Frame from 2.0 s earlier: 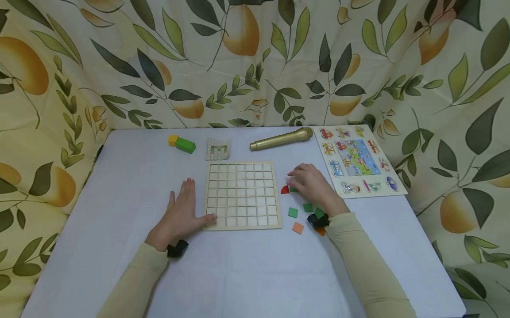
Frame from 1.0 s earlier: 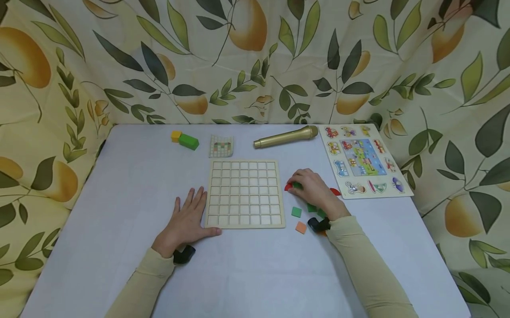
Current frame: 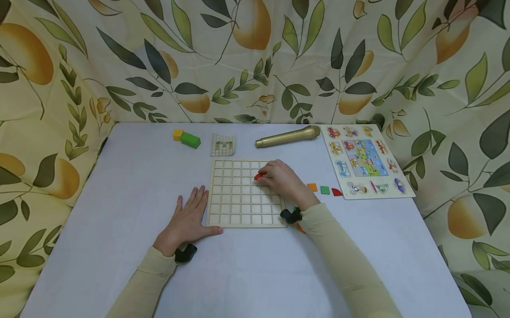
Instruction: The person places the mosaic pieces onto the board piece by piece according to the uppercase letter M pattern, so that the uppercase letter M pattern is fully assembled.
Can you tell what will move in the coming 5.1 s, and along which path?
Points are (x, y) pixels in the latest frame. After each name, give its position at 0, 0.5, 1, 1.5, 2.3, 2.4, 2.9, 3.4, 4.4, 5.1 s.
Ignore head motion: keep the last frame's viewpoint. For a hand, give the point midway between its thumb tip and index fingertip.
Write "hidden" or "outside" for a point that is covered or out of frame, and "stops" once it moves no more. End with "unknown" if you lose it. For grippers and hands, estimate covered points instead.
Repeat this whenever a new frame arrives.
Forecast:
red quarter-circle mosaic piece: (258, 178) (236, 180) (228, 179) stops
right hand: (267, 177) (245, 180) (237, 179) (236, 180) (235, 180) (235, 181) (235, 181) (236, 181) (265, 177) (302, 182)

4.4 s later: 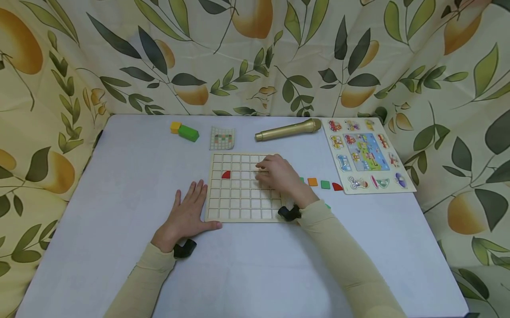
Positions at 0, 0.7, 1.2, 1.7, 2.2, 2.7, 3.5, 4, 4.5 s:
green square mosaic piece: (302, 179) (302, 179) (299, 180) (299, 180) (286, 172) (266, 170) (244, 171) (237, 173) (235, 174)
right hand: (265, 172) (303, 177) (307, 180) (307, 180) (295, 172) (274, 170) (253, 172) (246, 173) (244, 174)

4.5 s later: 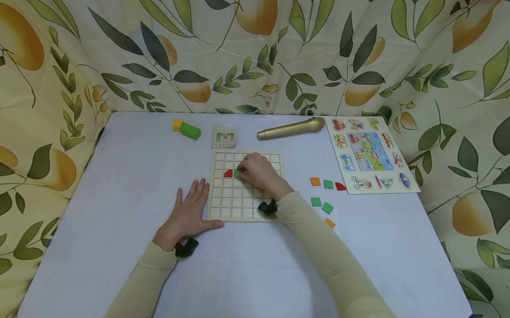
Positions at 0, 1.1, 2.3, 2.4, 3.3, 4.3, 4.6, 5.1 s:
orange square mosaic piece: (316, 181) (316, 181) hidden hidden (315, 181) (310, 176) (304, 170) (291, 166)
right hand: (246, 173) (248, 172) (310, 170) (313, 171) (323, 179) (319, 177) (312, 172) (298, 168)

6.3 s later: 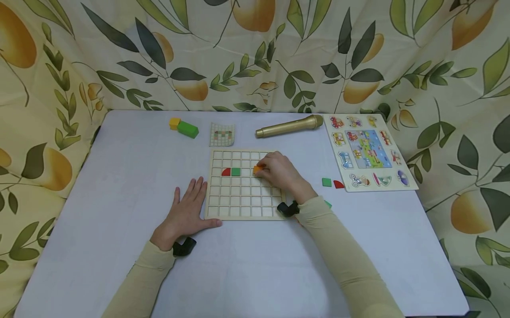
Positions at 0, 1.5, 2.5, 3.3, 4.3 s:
orange square mosaic piece: (257, 170) (246, 171) stops
right hand: (265, 170) (254, 172) (259, 171) (292, 169) (321, 174)

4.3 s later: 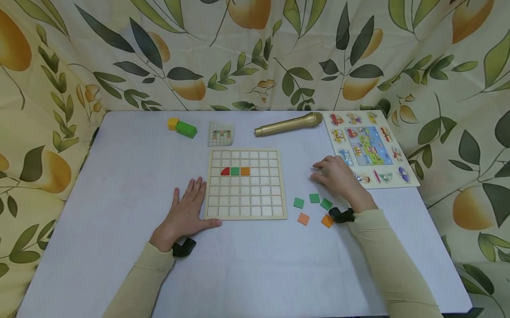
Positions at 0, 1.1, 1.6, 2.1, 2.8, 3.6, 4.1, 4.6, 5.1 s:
green square mosaic piece: hidden (327, 178) (319, 172) (305, 167) (277, 165) (260, 166) (257, 170) stops
right hand: (321, 172) (333, 181) (326, 174) (312, 168) (285, 166) (268, 168) (264, 171) stops

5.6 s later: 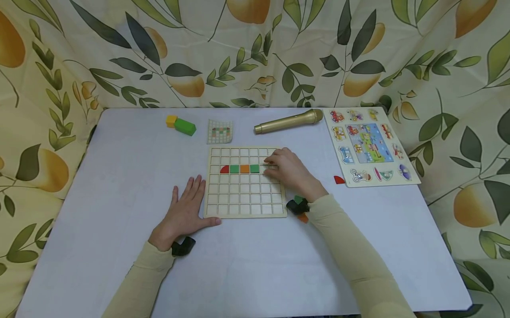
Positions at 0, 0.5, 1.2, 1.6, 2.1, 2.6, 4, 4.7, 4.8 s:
red quarter-circle mosaic piece: (339, 180) (339, 180) (339, 180) (339, 180) (338, 179) (339, 179) (294, 161) (273, 164) (271, 165)
right hand: (273, 167) (304, 164) (331, 170) (336, 176) (341, 180) (343, 181) (299, 163) (278, 167) (276, 168)

